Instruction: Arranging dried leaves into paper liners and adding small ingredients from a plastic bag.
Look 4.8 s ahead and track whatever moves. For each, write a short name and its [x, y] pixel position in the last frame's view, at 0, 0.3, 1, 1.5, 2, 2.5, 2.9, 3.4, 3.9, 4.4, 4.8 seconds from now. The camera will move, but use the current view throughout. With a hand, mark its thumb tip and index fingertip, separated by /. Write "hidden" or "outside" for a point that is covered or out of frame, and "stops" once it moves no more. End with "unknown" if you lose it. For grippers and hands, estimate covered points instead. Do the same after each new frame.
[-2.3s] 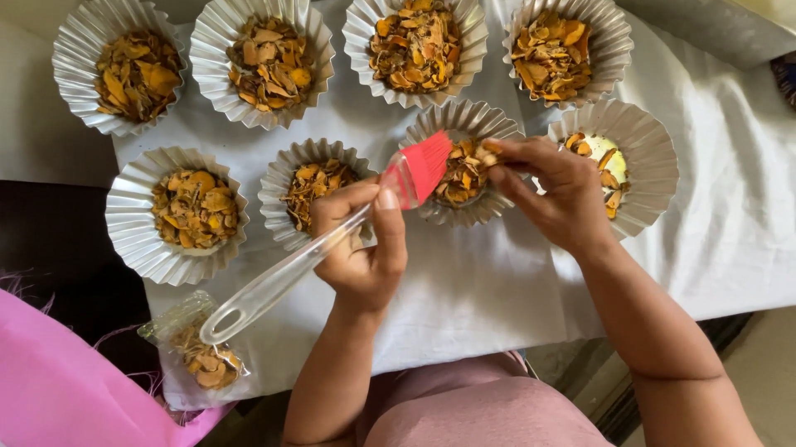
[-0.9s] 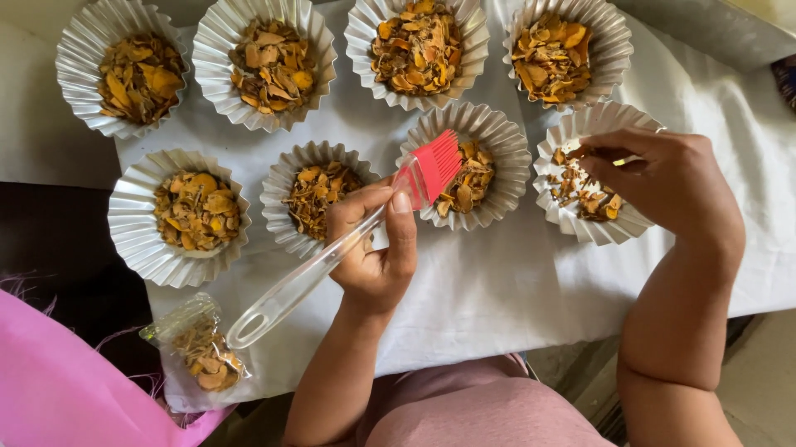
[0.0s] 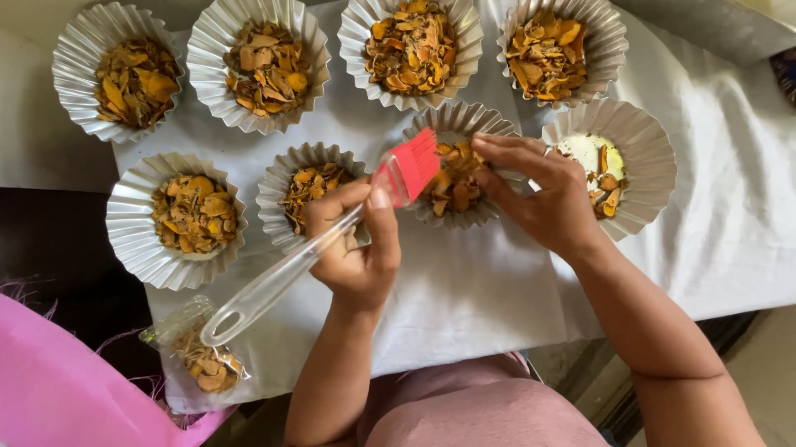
red silicone brush with clear handle: [333, 231] [346, 234] [348, 235] [347, 233] [376, 214] [341, 233] [342, 234] [350, 230] [352, 231] [364, 227] [333, 237]
bunch of dried orange slices: [597, 181] [597, 181] [566, 170] [563, 163] [491, 154] [451, 183] stops
left hand: [377, 191]/[369, 186] [393, 200]/[379, 193] [394, 202]/[380, 194] [394, 202]/[381, 191] [417, 197]/[409, 188] [387, 199]/[377, 191] [390, 201]/[375, 197] [397, 200]/[382, 191] [399, 203]/[385, 194] [405, 202]/[396, 196] [379, 202]/[369, 198]
right hand: [470, 175]/[472, 149] [597, 170]/[610, 134] [563, 202]/[572, 137] [575, 157]/[574, 142] [499, 153]/[487, 139] [462, 179]/[454, 156] [576, 179]/[581, 143] [563, 175]/[571, 141] [538, 167]/[546, 167] [484, 165]/[482, 152] [481, 166]/[480, 155]

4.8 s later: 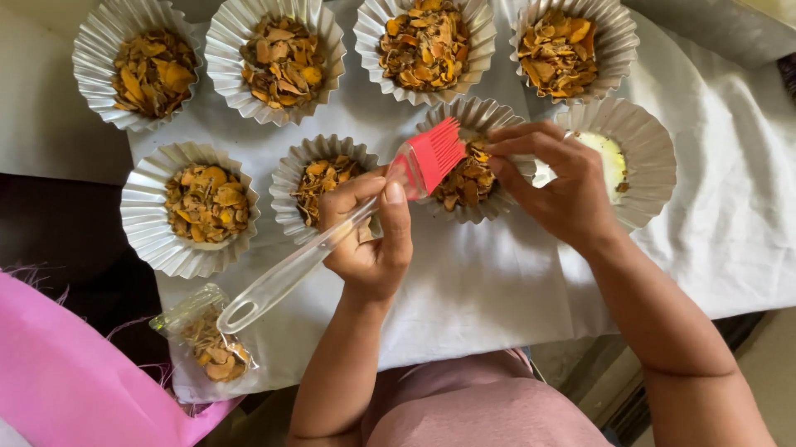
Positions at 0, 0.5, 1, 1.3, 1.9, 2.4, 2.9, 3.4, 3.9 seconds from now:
red silicone brush with clear handle: [348, 223] [361, 225] [359, 226] [361, 223] [368, 222] [354, 230] [351, 338] [372, 316] [369, 295]
left hand: [394, 189]/[384, 186] [406, 194]/[389, 186] [405, 192]/[390, 186] [405, 193]/[390, 183] [416, 196]/[406, 186] [395, 193]/[384, 186] [372, 311]/[362, 299] [355, 324]/[366, 316] [390, 300]/[392, 285]
right hand: [491, 160]/[491, 149] [664, 151]/[670, 135] [546, 198]/[547, 151] [548, 186]/[550, 181] [503, 145]/[501, 140] [484, 161]/[480, 152] [539, 186]/[549, 193] [608, 151]/[611, 158] outside

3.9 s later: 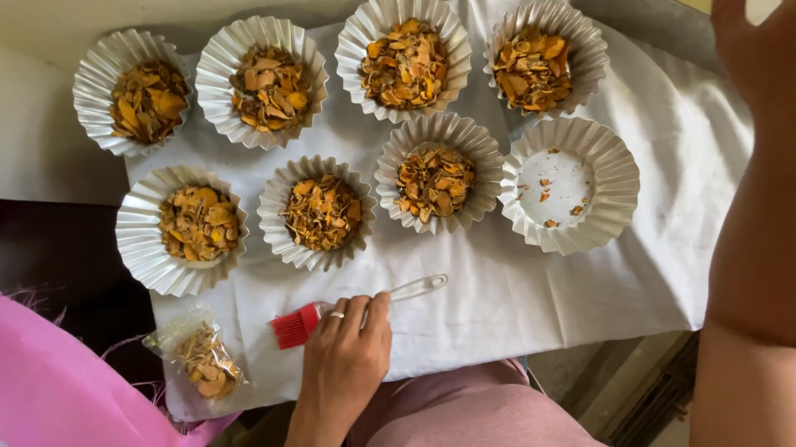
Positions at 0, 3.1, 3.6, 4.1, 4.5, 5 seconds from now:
clear plastic zip bag: hidden hidden hidden hidden [437, 206] [428, 234]
left hand: [377, 313]/[379, 298] [403, 325]/[398, 308] [397, 301]/[397, 285] [391, 265]/[383, 235] [414, 233]/[409, 248] [422, 249]/[407, 264]
right hand: [716, 8]/[737, 2] [733, 29]/[726, 70] unknown

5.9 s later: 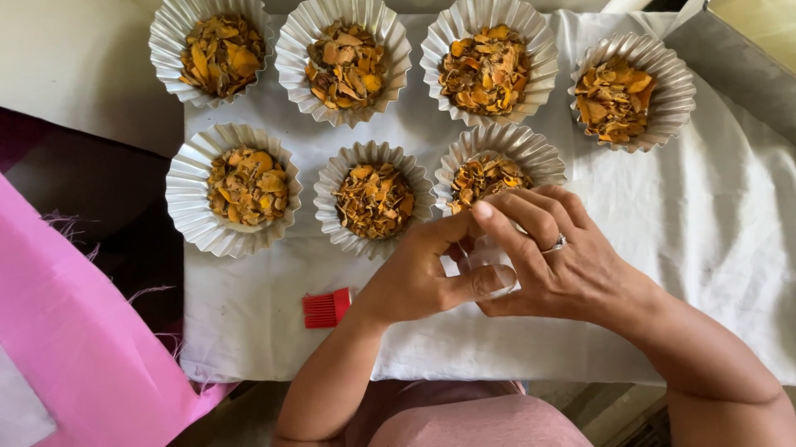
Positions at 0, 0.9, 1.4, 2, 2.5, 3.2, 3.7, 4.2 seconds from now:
clear plastic zip bag: [493, 258] [624, 158] [583, 167] [565, 172] [555, 174] [567, 179] [562, 176] [559, 181]
bunch of dried orange slices: [489, 184] [489, 184] [504, 185] [512, 193] [526, 171] [510, 186] stops
left hand: [502, 272]/[498, 249] [485, 198]/[503, 169] [487, 194]/[517, 175] [509, 196]/[525, 165] [526, 178]/[532, 144] [466, 211]/[495, 164] [473, 189]/[497, 172] [505, 202]/[507, 169]
right hand: [467, 291]/[485, 212] [591, 211]/[589, 115] [565, 219]/[559, 124] [532, 225]/[545, 114] [526, 222]/[533, 111] [543, 238]/[549, 128] [546, 230]/[554, 124] [532, 231]/[542, 127]

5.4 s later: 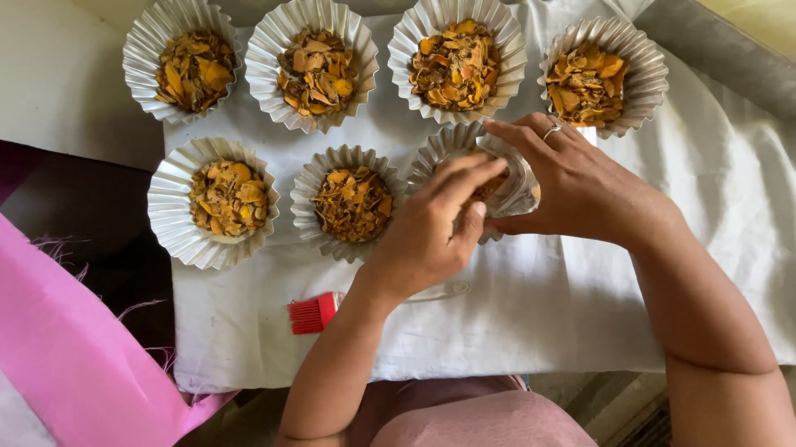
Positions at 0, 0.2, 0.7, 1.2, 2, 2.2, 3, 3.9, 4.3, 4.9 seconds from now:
clear plastic zip bag: [514, 178] [510, 179] [507, 184] [562, 147] [540, 159] [532, 164] [517, 175] [563, 148] [542, 158] [530, 178]
bunch of dried orange slices: [490, 184] [491, 181] [486, 186] [549, 149] [530, 159] [517, 166] [509, 175] [555, 155] [538, 159] [520, 174]
left hand: [480, 201]/[498, 159] [477, 189]/[476, 166] [521, 255]/[507, 180] [475, 195]/[478, 165] [459, 187]/[475, 165] [464, 186]/[458, 159] [474, 197]/[505, 152] [448, 201]/[461, 188] [457, 203]/[477, 176] [498, 191]/[493, 179]
right hand: [493, 231]/[487, 127] [493, 235]/[482, 128] [492, 233]/[478, 140] [537, 208]/[534, 83] [525, 213]/[518, 101] [511, 213]/[512, 102] [500, 228]/[488, 115] [554, 215]/[541, 86] [536, 216]/[525, 100] [515, 233]/[497, 122]

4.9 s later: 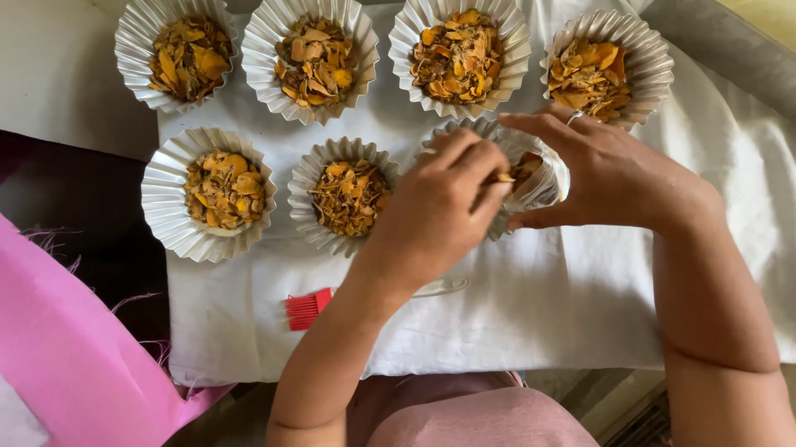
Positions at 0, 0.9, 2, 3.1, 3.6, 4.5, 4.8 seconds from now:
clear plastic zip bag: [534, 175] [523, 180] [500, 184] [557, 145] [535, 151] [533, 164] [538, 170]
bunch of dried orange slices: [524, 170] [514, 180] [503, 196] [557, 146] [535, 151] [522, 162] [531, 166]
left hand: [502, 187]/[497, 175] [536, 248]/[513, 190] [524, 236]/[514, 203] [438, 200]/[467, 179] [476, 186]/[478, 171] [497, 167]/[496, 151] [516, 173]/[529, 150]
right hand: [518, 230]/[501, 117] [516, 229]/[496, 128] [473, 214]/[489, 126] [533, 195]/[535, 75] [518, 200]/[510, 87] [508, 216]/[502, 92] [510, 219]/[503, 96]

